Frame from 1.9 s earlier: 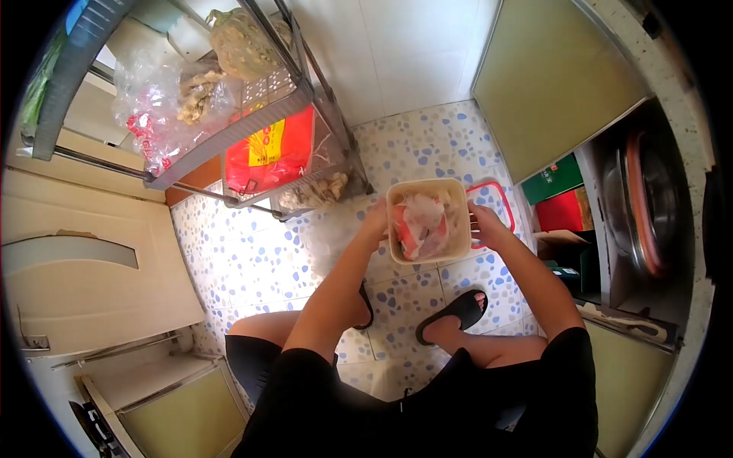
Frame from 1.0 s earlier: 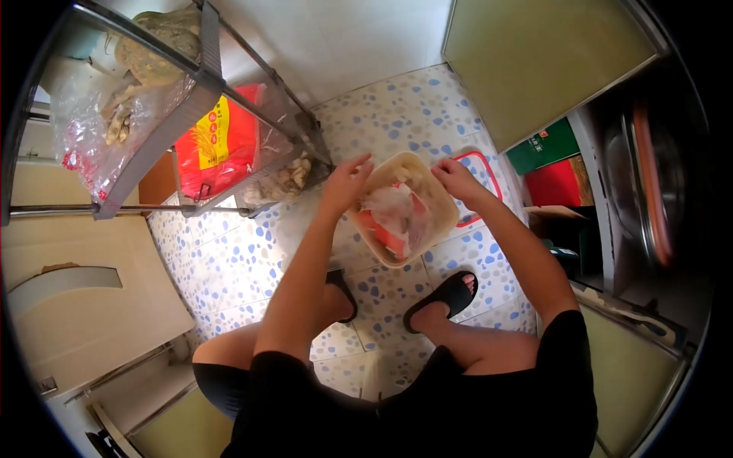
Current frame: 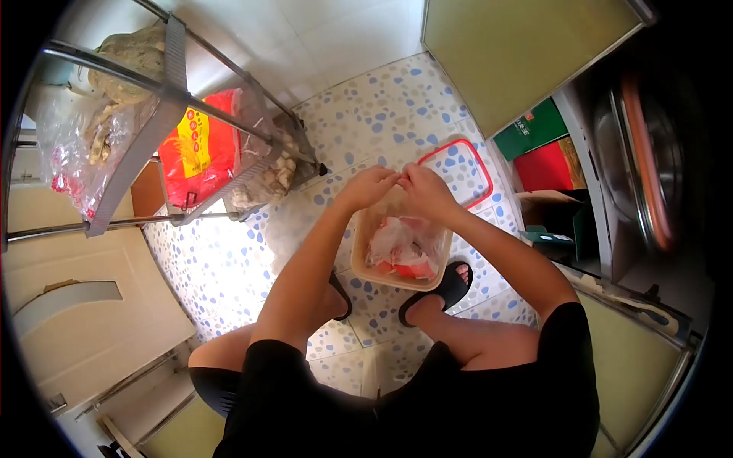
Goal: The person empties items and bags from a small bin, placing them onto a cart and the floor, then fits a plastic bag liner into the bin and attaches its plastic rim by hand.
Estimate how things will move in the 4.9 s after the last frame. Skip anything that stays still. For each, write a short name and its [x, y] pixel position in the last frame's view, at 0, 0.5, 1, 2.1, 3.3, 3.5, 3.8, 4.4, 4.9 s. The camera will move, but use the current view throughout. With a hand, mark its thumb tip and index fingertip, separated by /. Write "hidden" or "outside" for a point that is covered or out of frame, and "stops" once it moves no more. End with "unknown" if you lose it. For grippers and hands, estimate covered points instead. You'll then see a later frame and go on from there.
beige plastic bin: [401, 237] [410, 266] [410, 249] [409, 264] [422, 257] [424, 252] [415, 237] [415, 237] [423, 246]
translucent bag of kitchen waste: [402, 245] [408, 272] [412, 252] [412, 270] [422, 258] [427, 250] [416, 243] [417, 247] [411, 248]
left hand: [394, 175]/[393, 181] [406, 218]/[402, 214] [380, 199]/[376, 198] [415, 213]/[411, 213] [404, 203]/[403, 199] [400, 203]/[401, 196] [375, 228]/[373, 223] [359, 221]/[353, 218] [374, 247]/[376, 254]
right hand: [401, 181]/[406, 179] [414, 222]/[417, 218] [425, 203]/[425, 200] [440, 222]/[431, 219] [422, 205]/[423, 198] [413, 203]/[417, 199] [435, 218]/[437, 213] [455, 226]/[463, 214] [441, 233]/[444, 235]

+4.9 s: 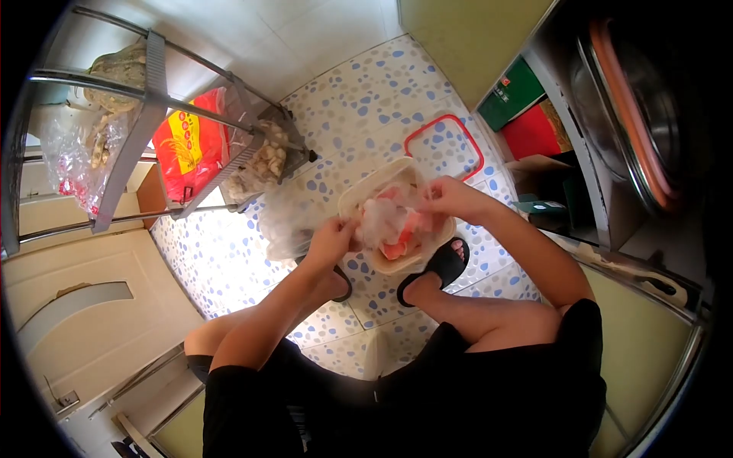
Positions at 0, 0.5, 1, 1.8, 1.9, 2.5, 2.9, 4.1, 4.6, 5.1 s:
beige plastic bin: [396, 215] [377, 198] [375, 183] [375, 183] [375, 183] [405, 197] [405, 169] [379, 159] stops
translucent bag of kitchen waste: [392, 221] [379, 205] [379, 200] [383, 179] [381, 177] [386, 151] [306, 140] [150, 250] [168, 263] [175, 274]
plain clear plastic bag: [290, 221] [290, 221] [290, 221] [290, 221] [290, 221] [290, 221] [290, 221] [280, 236] [269, 228] [257, 236]
left hand: [356, 223]/[359, 230] [348, 238]/[345, 240] [347, 213]/[349, 209] [427, 192]/[410, 163] [425, 188]/[413, 170] [331, 120]/[336, 128] [193, 104]/[195, 96] [104, 245]/[105, 251] [102, 254]/[106, 252] [128, 240]/[123, 244]
right hand: [418, 203]/[423, 205] [417, 237]/[408, 221] [412, 189]/[413, 186] [395, 184]/[395, 177] [393, 186]/[391, 173] [434, 189]/[431, 162] [435, 171]/[433, 145] [296, 261]/[291, 249] [292, 199]/[291, 209] [295, 205]/[288, 180]

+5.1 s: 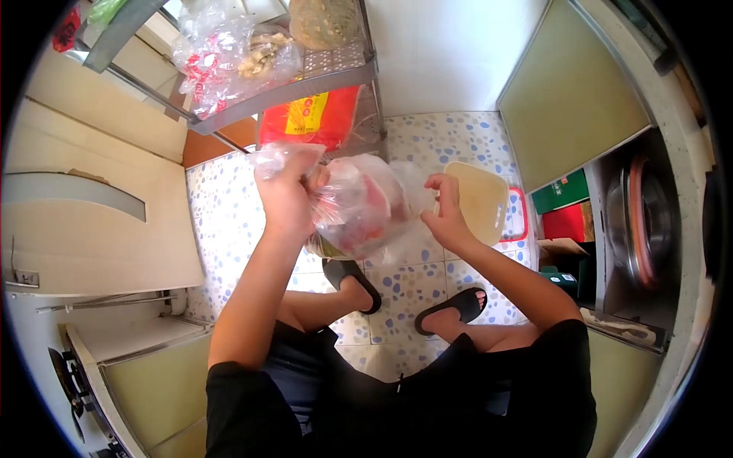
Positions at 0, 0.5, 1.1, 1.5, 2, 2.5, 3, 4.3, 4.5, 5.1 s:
translucent bag of kitchen waste: [353, 206] [349, 209] [330, 200] [323, 205] [310, 200] [318, 176] [321, 179] [282, 214] [291, 204] [324, 247]
clear plastic bag with red print: [212, 55] [212, 55] [212, 55] [212, 55] [212, 55] [212, 55] [212, 55] [212, 55] [212, 52] [374, 150]
plain clear plastic bag: [409, 213] [382, 223] [347, 236] [347, 236] [347, 236] [347, 236] [347, 236] [347, 236] [347, 236] hidden
left hand: [311, 152]/[302, 152] [332, 152]/[340, 147] [337, 147]/[331, 151] [322, 147]/[321, 152] [301, 132]/[297, 147] [286, 130]/[292, 137] [287, 145]/[279, 129] [276, 176]/[278, 182] [273, 168]/[276, 170] [322, 186]/[303, 198]
right hand: [422, 206]/[427, 186] [360, 233]/[372, 173] [342, 215]/[342, 154] [343, 224]/[361, 165] [323, 272]/[324, 219] [326, 211]/[341, 148] [323, 206]/[340, 151] [209, 64]/[204, 33] [220, 52]/[224, 27] [387, 196]/[387, 131]

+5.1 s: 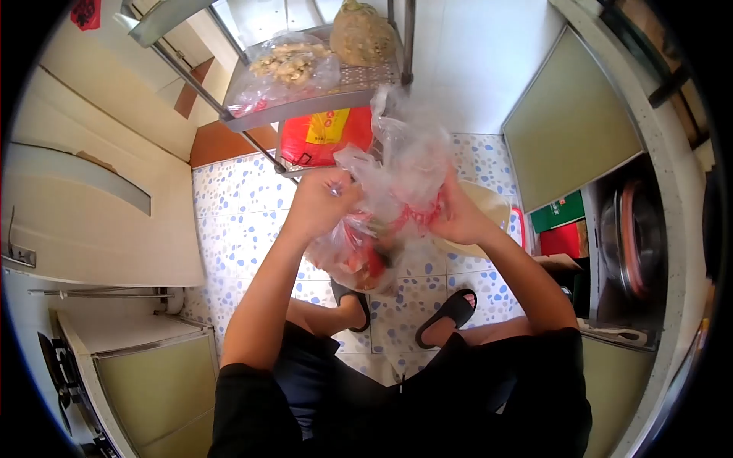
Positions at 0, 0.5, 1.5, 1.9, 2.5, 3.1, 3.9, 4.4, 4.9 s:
translucent bag of kitchen waste: [357, 248] [403, 241] [412, 235] [417, 254] [392, 207] [429, 205] [456, 190] [460, 166] [462, 178]
clear plastic bag with red print: [407, 164] [446, 179] [445, 181] [466, 187] [459, 202] [498, 172] [523, 125] [505, 158] [488, 161]
left hand: [360, 191]/[340, 201] [412, 199]/[408, 177] [413, 192]/[420, 169] [420, 217]/[427, 155] [335, 147]/[334, 130] [385, 146]/[385, 138] [391, 182]/[405, 162] [405, 170]/[407, 146] [397, 170]/[407, 145]
right hand: [421, 205]/[426, 148] [474, 202]/[468, 156] [480, 186]/[481, 175] [513, 173]/[521, 177] [478, 190]/[473, 187] [479, 192]/[478, 175] [574, 210]/[622, 190] [478, 250]/[492, 196] [538, 204]/[571, 173]

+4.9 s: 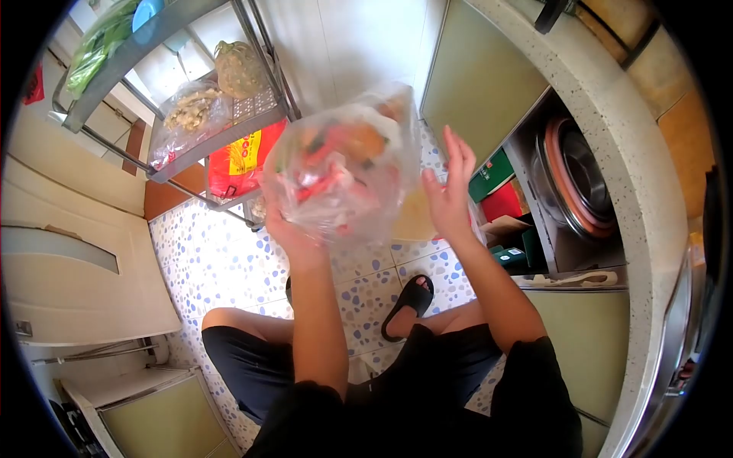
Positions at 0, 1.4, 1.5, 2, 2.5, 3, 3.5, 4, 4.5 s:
translucent bag of kitchen waste: [336, 173] [298, 228] [309, 237] [342, 268] [358, 263] [351, 267] [348, 257] [357, 251] [371, 258]
clear plastic bag with red print: [372, 149] [319, 225] [326, 232] [347, 255] [355, 256] [351, 261] [349, 256] [362, 249] [383, 253]
left hand: [268, 183]/[279, 159] [250, 238]/[247, 227] [265, 242]/[262, 234] [314, 266]/[314, 263] [344, 288]/[349, 281] [346, 279]/[347, 271] [369, 261]/[368, 253] [352, 284]/[337, 280] [333, 256]/[335, 263]
right hand: [420, 174]/[449, 132] [349, 261]/[342, 242] [355, 263]/[344, 248] [371, 292]/[360, 282] [359, 287]/[355, 286] [375, 294]/[367, 291] [367, 266]/[366, 265] [390, 244]/[391, 242] [437, 233]/[435, 228]

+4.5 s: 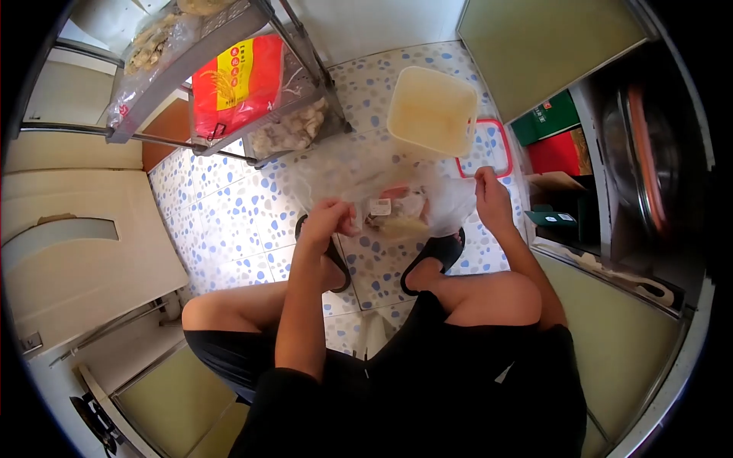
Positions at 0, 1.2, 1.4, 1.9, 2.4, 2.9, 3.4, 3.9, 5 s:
translucent bag of kitchen waste: [397, 210] [426, 192] [433, 174] [420, 234] [394, 178] [396, 189] [403, 169] [412, 163] [424, 156]
clear plastic bag with red print: [412, 204] [432, 193] [442, 174] [422, 229] [401, 182] [400, 189] [402, 173] [414, 167] [421, 166]
left hand: [347, 206]/[350, 216] [425, 229]/[434, 198] [438, 229]/[446, 202] [413, 185]/[420, 200] [401, 187]/[406, 201] [401, 176]/[412, 195] [381, 168]/[400, 190] [418, 198]/[412, 206] [400, 172]/[399, 195]
right hand: [482, 182]/[479, 176] [458, 219]/[454, 215] [440, 215]/[436, 211] [420, 207]/[411, 177] [413, 204]/[405, 170] [407, 194]/[402, 190] [416, 213]/[408, 205] [422, 187]/[412, 173] [432, 170]/[431, 177]

